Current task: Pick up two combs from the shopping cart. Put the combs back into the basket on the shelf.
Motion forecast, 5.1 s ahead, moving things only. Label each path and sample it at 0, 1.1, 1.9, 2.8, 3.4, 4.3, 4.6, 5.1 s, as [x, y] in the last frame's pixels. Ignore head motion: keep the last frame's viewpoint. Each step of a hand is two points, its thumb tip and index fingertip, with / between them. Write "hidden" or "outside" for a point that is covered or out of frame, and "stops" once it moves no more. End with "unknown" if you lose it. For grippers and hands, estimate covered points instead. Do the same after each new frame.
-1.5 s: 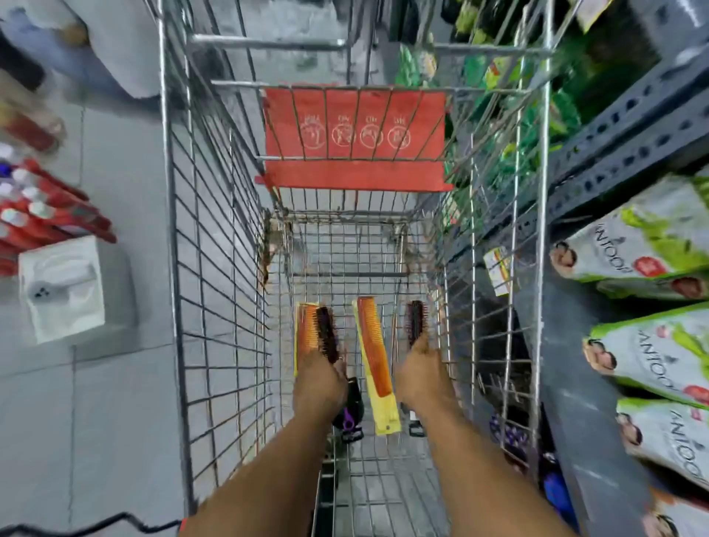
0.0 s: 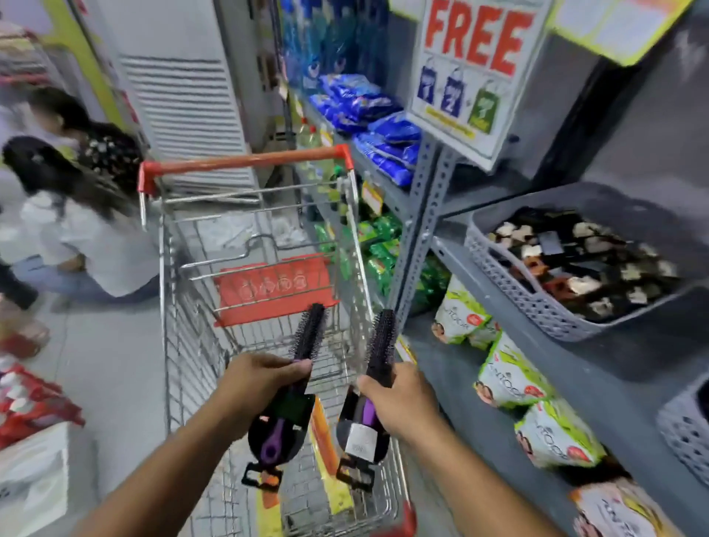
black and purple round hairbrush: [289, 396] outside outside hidden hidden hidden hidden outside
black and purple round hairbrush with white sticker: [370, 399] outside outside hidden hidden hidden hidden outside
orange comb in yellow sleeve: [269, 487] [269, 487] [269, 487] [269, 487] [269, 487] [275, 449] [274, 396] [401, 334]
orange comb in yellow sleeve: [327, 454] [327, 454] [327, 454] [327, 454] [327, 454] [342, 429] [342, 390] [509, 363]
left hand: [316, 366]/[308, 376] outside outside [303, 296]/[298, 298] [269, 412]/[261, 414] [272, 430]/[277, 438] [265, 392]/[271, 395] [410, 319]/[420, 320]
right hand: [359, 375]/[372, 386] outside outside [423, 315]/[433, 286] [328, 405]/[332, 400] [338, 421]/[342, 425] [342, 391]/[335, 393] [511, 355]/[488, 355]

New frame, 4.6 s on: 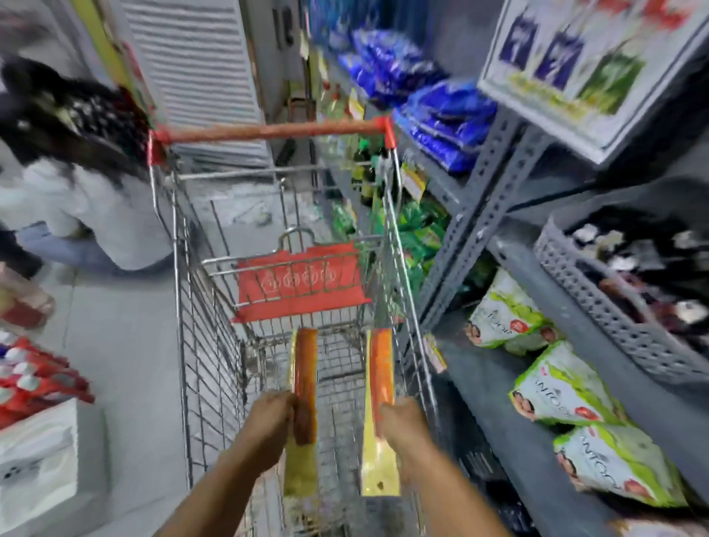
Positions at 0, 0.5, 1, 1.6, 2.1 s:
orange comb in yellow sleeve: [301, 410] [513, 395] outside outside outside
orange comb in yellow sleeve: [380, 410] [653, 440] hidden outside outside
left hand: [294, 409]/[304, 418] [511, 367]/[527, 371] outside outside outside
right hand: [381, 413]/[373, 415] [656, 431]/[613, 421] unknown

